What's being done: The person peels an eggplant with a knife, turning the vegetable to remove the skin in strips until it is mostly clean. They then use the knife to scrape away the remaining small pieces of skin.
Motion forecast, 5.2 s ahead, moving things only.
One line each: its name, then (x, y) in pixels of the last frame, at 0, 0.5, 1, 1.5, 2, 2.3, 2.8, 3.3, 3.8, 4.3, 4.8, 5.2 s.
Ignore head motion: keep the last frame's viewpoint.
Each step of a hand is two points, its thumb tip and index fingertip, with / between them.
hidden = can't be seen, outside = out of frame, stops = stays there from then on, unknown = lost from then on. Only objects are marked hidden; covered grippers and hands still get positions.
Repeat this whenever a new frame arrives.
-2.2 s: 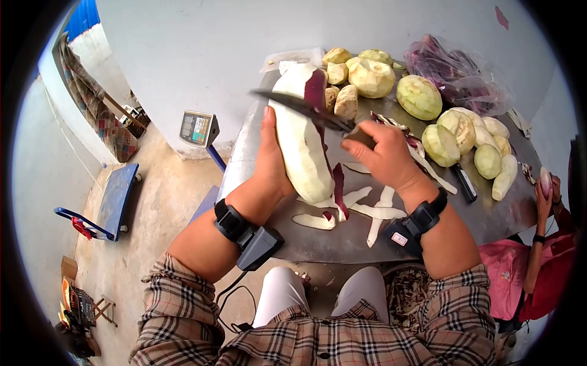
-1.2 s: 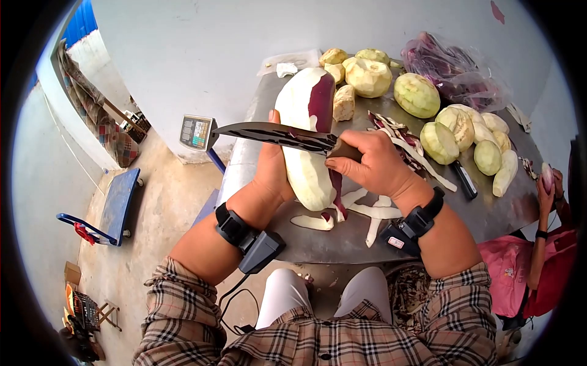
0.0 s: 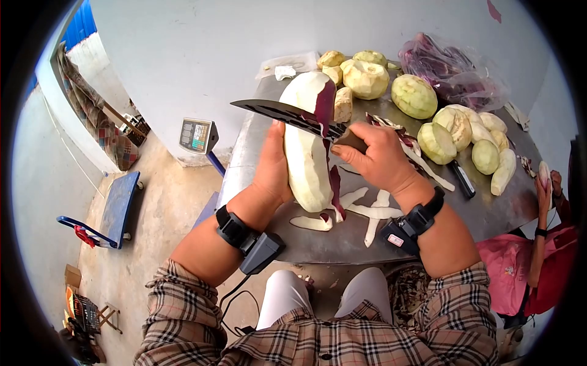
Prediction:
dark-bladed knife with wooden handle: (304, 120) (314, 111) (323, 100) (329, 91) (322, 91) (298, 138) (316, 110) (293, 142) (290, 141) (295, 138) (304, 126) (305, 120)
left hand: (270, 119)/(312, 123) (268, 115)/(310, 120) (271, 119)/(315, 125) (271, 120)/(316, 123) (265, 116)/(306, 115) (276, 114)/(310, 120) (270, 116)/(310, 121) (258, 115)/(307, 112) (258, 113)/(306, 110) (259, 115)/(310, 113) (258, 117)/(309, 109) (264, 117)/(316, 116)
right hand: (333, 150)/(351, 144) (342, 143)/(359, 141) (347, 136)/(365, 137) (350, 127)/(368, 132) (349, 132)/(363, 137) (331, 160)/(350, 153) (343, 141)/(363, 139) (330, 167)/(344, 158) (324, 167)/(344, 159) (324, 165)/(343, 156) (333, 158)/(343, 151) (332, 154)/(342, 146)

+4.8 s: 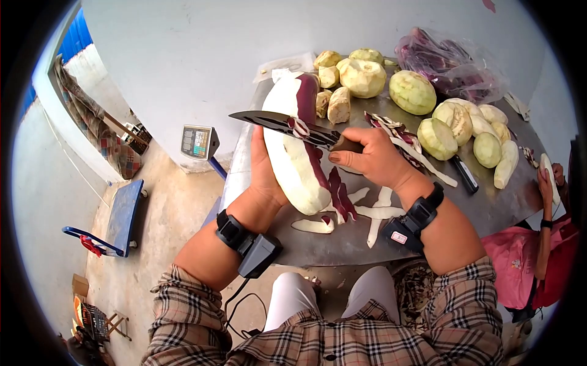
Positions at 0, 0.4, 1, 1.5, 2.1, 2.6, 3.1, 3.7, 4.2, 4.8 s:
large partly peeled eggplant: (293, 143) (299, 146) (299, 146) (303, 148) (305, 148) (299, 145) (295, 142) (298, 145) stops
dark-bladed knife with wooden handle: (301, 129) (300, 123) (310, 110) (316, 102) (323, 93) (328, 91) (341, 79) (321, 95) (314, 103) (329, 87)
left hand: (254, 122)/(304, 112) (261, 121)/(312, 118) (260, 121)/(311, 126) (263, 122)/(317, 129) (265, 125)/(312, 124) (260, 122)/(310, 123) (247, 124)/(306, 120) (261, 131)/(304, 121) (267, 137)/(305, 122) (270, 139)/(303, 123)
right hand: (331, 159)/(341, 152) (329, 155)/(340, 147) (337, 146)/(348, 143) (339, 139)/(354, 140) (346, 131)/(359, 135) (349, 128)/(367, 138) (359, 116)/(370, 133) (347, 132)/(365, 139) (343, 139)/(362, 141) (352, 125)/(366, 137)

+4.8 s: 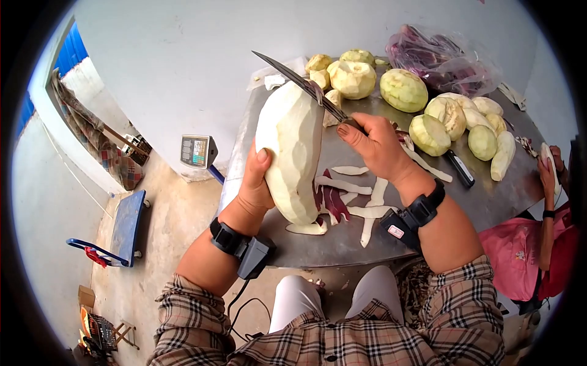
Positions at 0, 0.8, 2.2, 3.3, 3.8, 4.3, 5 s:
large partly peeled eggplant: (290, 151) (284, 145) (286, 151) (270, 150) (273, 141) (285, 137) (260, 131)
dark-bladed knife with wooden handle: (313, 92) (321, 78) (296, 104) (313, 100) (281, 144) (272, 136) (272, 174)
left hand: (257, 147)/(292, 129) (262, 164)/(283, 119) (246, 145)/(299, 129) (228, 126)/(273, 114) (232, 130)/(266, 116) (260, 129)/(296, 127) (230, 129)/(266, 119)
right hand: (336, 128)/(353, 139) (345, 124)/(354, 135) (328, 143)/(344, 145) (332, 131)/(342, 148) (312, 189)/(320, 172) (307, 185)/(316, 165) (308, 186)/(319, 175)

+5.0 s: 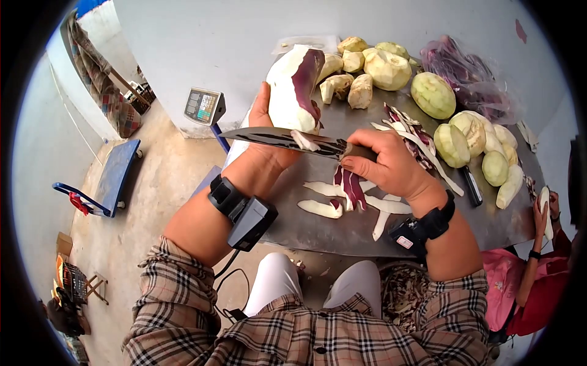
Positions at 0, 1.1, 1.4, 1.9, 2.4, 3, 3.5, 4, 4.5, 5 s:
large partly peeled eggplant: (295, 93) (304, 99) (310, 101) (314, 100) (305, 93) (311, 91) (310, 89) (309, 91) (318, 98) (315, 100)
dark-bladed knife with wooden handle: (303, 142) (298, 137) (298, 143) (302, 141) (306, 133) (315, 122) (310, 124) (314, 121) (316, 112) (324, 107)
left hand: (261, 83)/(304, 82) (274, 86)/(316, 91) (284, 84)/(321, 90) (284, 83)/(323, 89) (264, 87)/(317, 85) (271, 87)/(321, 83) (260, 81)/(324, 81) (262, 82)/(320, 81) (279, 86)/(334, 85) (283, 93)/(325, 90)
right hand: (342, 164)/(352, 154) (337, 160)/(353, 148) (337, 164)/(356, 153) (340, 161)/(359, 154) (344, 157)/(360, 152) (351, 151)/(366, 143) (346, 152)/(364, 143) (349, 148)/(366, 141) (348, 144)/(364, 139) (355, 137)/(370, 135)

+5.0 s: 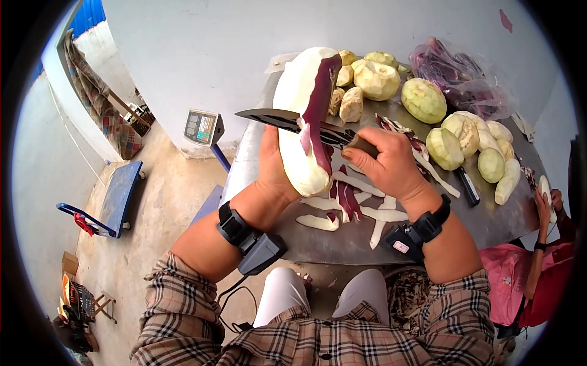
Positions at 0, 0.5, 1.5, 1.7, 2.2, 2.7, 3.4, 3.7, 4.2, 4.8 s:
large partly peeled eggplant: (304, 121) (312, 125) (316, 128) (318, 129) (320, 130) (313, 128) (326, 121) (339, 128) (335, 128) (300, 109)
dark-bladed knife with wooden handle: (312, 127) (314, 121) (331, 105) (334, 102) (349, 91) (367, 79) (385, 73) (387, 78) (382, 86) (373, 85)
left hand: (273, 116)/(312, 110) (273, 116)/(321, 115) (277, 114)/(327, 122) (281, 115)/(330, 122) (280, 115)/(331, 124) (274, 113)/(328, 119) (320, 127)/(300, 95) (334, 141)/(314, 100) (347, 155)/(323, 104) (302, 117)/(296, 99)
right hand: (343, 154)/(358, 149) (343, 148)/(361, 146) (356, 137)/(375, 141) (357, 133)/(376, 138) (370, 122)/(381, 130) (385, 111)/(390, 122) (397, 100)/(392, 122) (380, 114)/(376, 123) (362, 136)/(363, 117) (361, 136)/(367, 130)

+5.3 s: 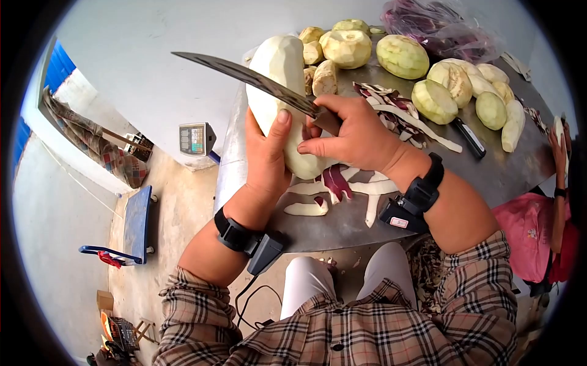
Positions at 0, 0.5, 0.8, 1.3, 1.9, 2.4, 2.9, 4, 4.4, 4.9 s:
large partly peeled eggplant: (282, 106) (263, 109) (248, 107) (245, 106) (247, 104) (248, 107) (257, 105) (261, 104) (250, 104) (252, 104)
dark-bladed knife with wooden handle: (273, 89) (298, 67) (275, 118) (264, 149) (263, 159) (262, 159) (257, 162) (261, 153) (263, 145) (268, 134)
left hand: (286, 111)/(277, 94) (236, 103)/(276, 96) (217, 108)/(254, 93) (211, 110)/(257, 94) (213, 109)/(261, 96) (217, 111)/(261, 98) (221, 108)/(270, 97) (222, 105)/(272, 96) (213, 113)/(266, 97) (212, 114)/(264, 95)
right hand: (304, 147)/(312, 126) (324, 119)/(334, 114) (308, 143)/(325, 133) (298, 162)/(321, 147) (296, 172)/(319, 155) (298, 171)/(317, 150) (294, 174)/(317, 152) (298, 165)/(324, 147) (299, 160)/(324, 141) (303, 152)/(328, 135)

